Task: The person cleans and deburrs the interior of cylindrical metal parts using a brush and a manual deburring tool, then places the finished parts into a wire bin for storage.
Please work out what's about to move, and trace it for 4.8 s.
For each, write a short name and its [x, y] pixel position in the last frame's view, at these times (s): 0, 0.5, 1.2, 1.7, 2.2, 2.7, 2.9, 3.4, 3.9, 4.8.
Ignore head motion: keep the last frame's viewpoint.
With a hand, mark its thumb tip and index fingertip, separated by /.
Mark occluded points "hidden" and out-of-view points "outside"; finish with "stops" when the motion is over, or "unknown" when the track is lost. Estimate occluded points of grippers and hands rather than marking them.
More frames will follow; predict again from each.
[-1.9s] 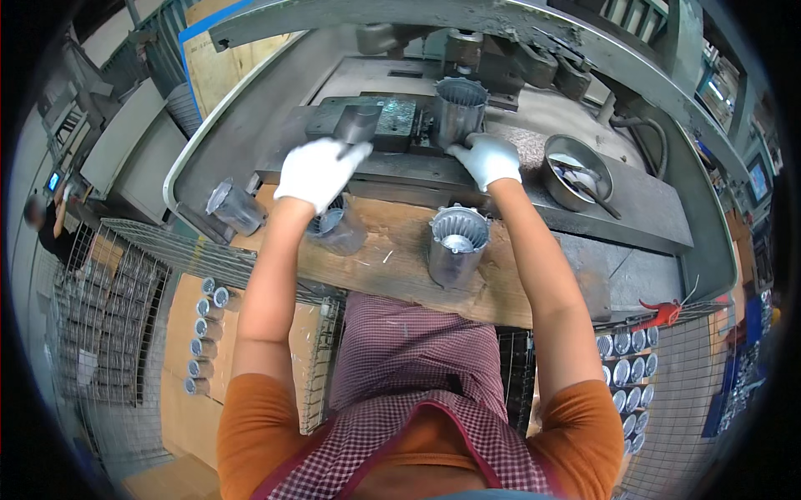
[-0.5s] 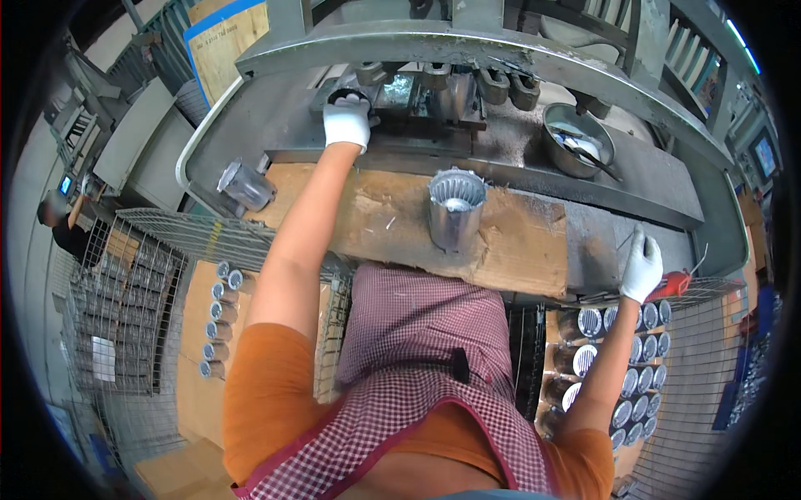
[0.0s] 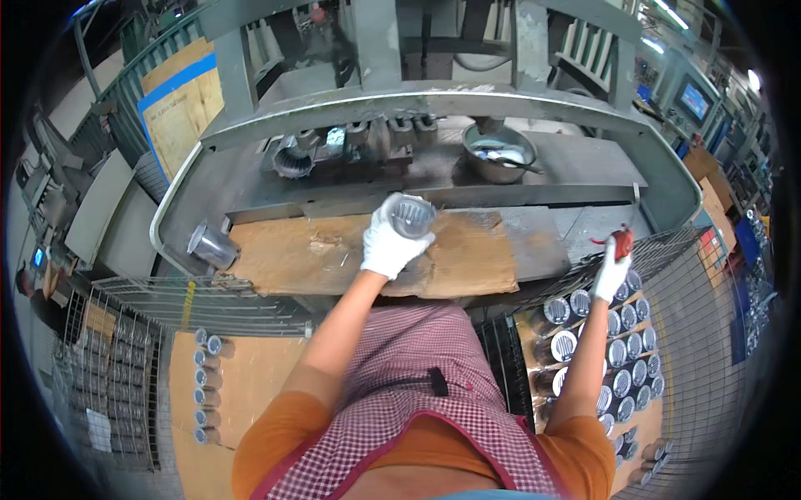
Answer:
finned cylindrical metal housing: [411, 221] [431, 237] [415, 245] [420, 243] [407, 239] [369, 237] stops
red air blow gun: [621, 242] [475, 281] [453, 288] [473, 276] [466, 277] [640, 228] [625, 253] [619, 249] stops
dark-handled brush: [516, 164] [516, 164] [516, 164] [516, 164] [516, 164] [516, 164] [516, 164] [516, 164] [451, 147] [507, 145]
left hand: [427, 234]/[390, 195] [437, 258]/[441, 235] [421, 266]/[414, 241] [427, 266]/[428, 242] [418, 259]/[404, 233] [313, 226]/[298, 212] [309, 233]/[292, 225] [310, 236]/[301, 229] [315, 239]/[311, 235] [349, 230]/[331, 213]
right hand: [612, 239]/[622, 234] [462, 291]/[472, 272] [440, 302]/[462, 290] [457, 291]/[475, 275] [456, 296]/[461, 275] [622, 222]/[633, 227] [614, 243]/[630, 242] [533, 167]/[552, 152] [466, 167]/[470, 152] [521, 141]/[527, 141]

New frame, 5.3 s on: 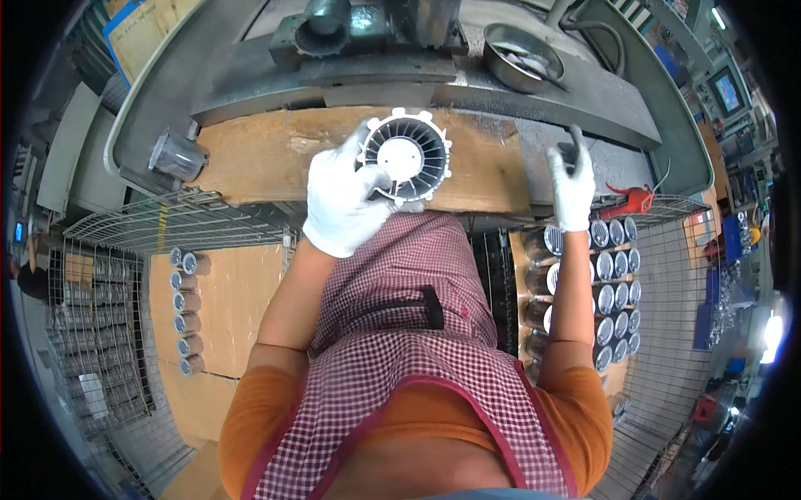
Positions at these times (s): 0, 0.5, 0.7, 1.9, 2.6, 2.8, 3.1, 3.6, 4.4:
finned cylindrical metal housing: [403, 157] [466, 205] [487, 203] [605, 383] [619, 386] stops
left hand: [412, 201]/[388, 177] [451, 272]/[436, 224] [474, 275]/[470, 208] [382, 149]/[367, 125] [384, 151]/[371, 132] [385, 152]/[373, 133] [385, 154]/[374, 134] [384, 150]/[370, 124] [384, 150]/[371, 124]
right hand: [550, 151]/[573, 129] [510, 204]/[485, 176] [555, 202]/[475, 167] [594, 373]/[606, 383] [634, 232]/[657, 227] [595, 176]/[599, 173] [600, 176]/[615, 162] [582, 151]/[575, 161] [581, 150]/[577, 160]

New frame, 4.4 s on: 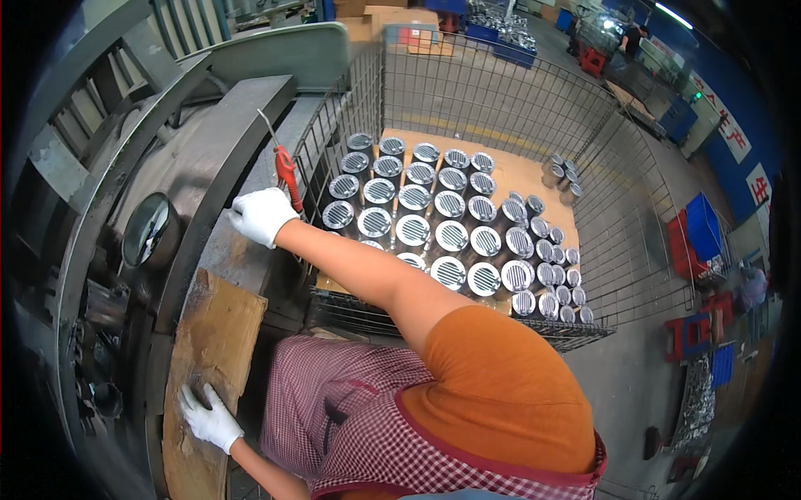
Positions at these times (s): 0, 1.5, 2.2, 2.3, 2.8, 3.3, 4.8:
finned cylindrical metal housing: outside outside outside outside outside [168, 486] [174, 479]
left hand: [203, 389]/[182, 388] [213, 389]/[197, 389] [207, 379]/[189, 379] [190, 400]/[173, 402] outside [159, 462]/[144, 470] [183, 415]/[168, 418]
right hand: [231, 213]/[244, 216] [237, 213]/[250, 213] [251, 187]/[266, 183] [250, 187]/[264, 183] [247, 196]/[264, 196] [242, 206]/[254, 203] [235, 209]/[252, 211]

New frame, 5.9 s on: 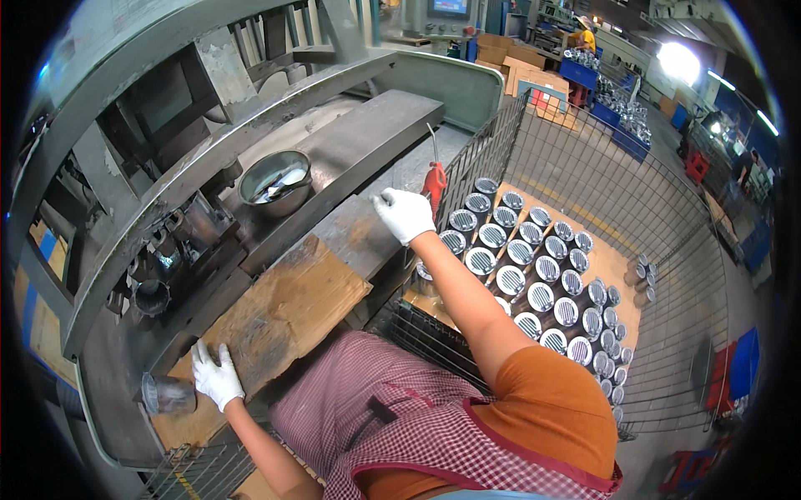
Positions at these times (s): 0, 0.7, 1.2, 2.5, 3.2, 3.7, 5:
finned cylindrical metal housing: [206, 220] [206, 220] [206, 220] [228, 339] stops
finned cylindrical metal housing: [150, 295] [150, 295] [150, 295] [125, 315] [164, 241] [171, 236] [168, 257]
finned cylindrical metal housing: [168, 394] [168, 394] [168, 394] [168, 394] [168, 394] [172, 385] [125, 317]
left hand: [220, 348]/[200, 343] [227, 343]/[211, 343] [227, 343]/[213, 341] [139, 297]/[138, 307] [162, 265]/[152, 266] [164, 362]/[169, 375] [137, 307]/[129, 310]
right hand: [374, 198]/[385, 205] [366, 203]/[361, 179] [276, 323]/[290, 316] [232, 341]/[226, 321] [190, 266]/[206, 256] [197, 259]/[210, 250] [397, 185]/[408, 192]

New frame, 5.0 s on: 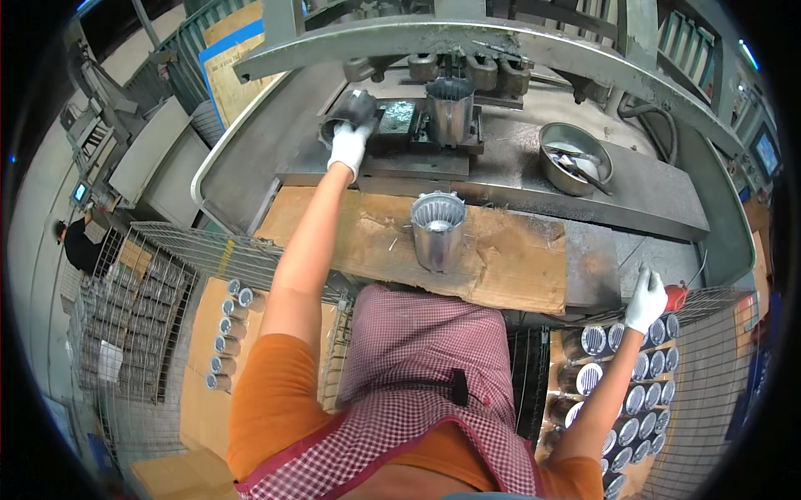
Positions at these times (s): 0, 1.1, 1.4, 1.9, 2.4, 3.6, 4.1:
finned cylindrical metal housing: [438, 230] [441, 221] [506, 246] [509, 250] [498, 250] [484, 251] [483, 253]
red air blow gun: [673, 297] [670, 294] [630, 293] [607, 302] [548, 280] [525, 289] [521, 300]
left hand: [368, 122]/[356, 116] [456, 231]/[431, 192] [507, 265]/[514, 219] [507, 267]/[516, 230] [503, 266]/[509, 232] [488, 271]/[488, 239] [490, 271]/[485, 243]
right hand: [647, 265]/[645, 278] [665, 285]/[676, 287] [640, 277]/[649, 278] [609, 285]/[613, 276] [527, 282]/[556, 273] [502, 301]/[514, 285] [502, 310]/[512, 302]

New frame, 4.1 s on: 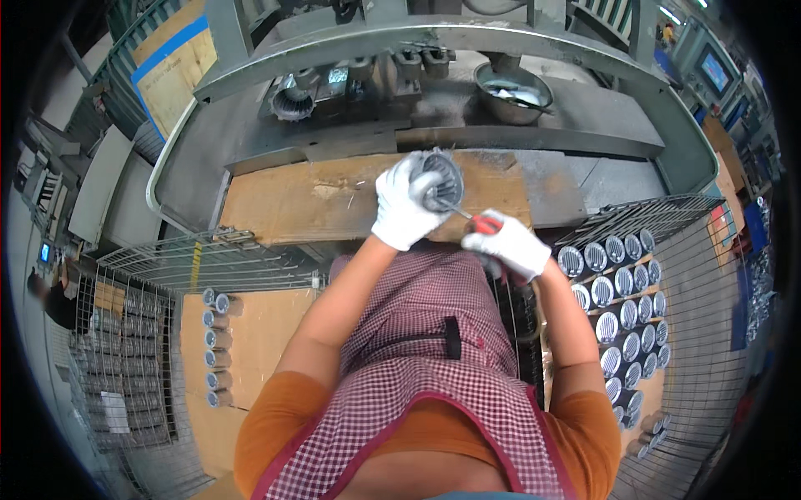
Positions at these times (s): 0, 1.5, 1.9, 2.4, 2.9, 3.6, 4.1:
finned cylindrical metal housing: [436, 182] [386, 174] [386, 174] [386, 174] [387, 166] [450, 240] [461, 244]
red air blow gun: [486, 225] [637, 200] stops
dark-handled brush: [526, 102] [391, 30] [487, 23] [529, 87] [527, 99] [527, 99] hidden
left hand: [449, 204]/[436, 175] [327, 178]/[320, 171] [325, 179]/[321, 172] [324, 178]/[319, 172] [400, 192]/[371, 151] [450, 310]/[425, 260] [472, 305]/[458, 253]
right hand: [469, 237]/[477, 230] [412, 52]/[412, 41] [498, 30]/[501, 29] [538, 96]/[547, 96] [570, 150]/[591, 131] [595, 171]/[600, 171] [513, 247]/[470, 226]

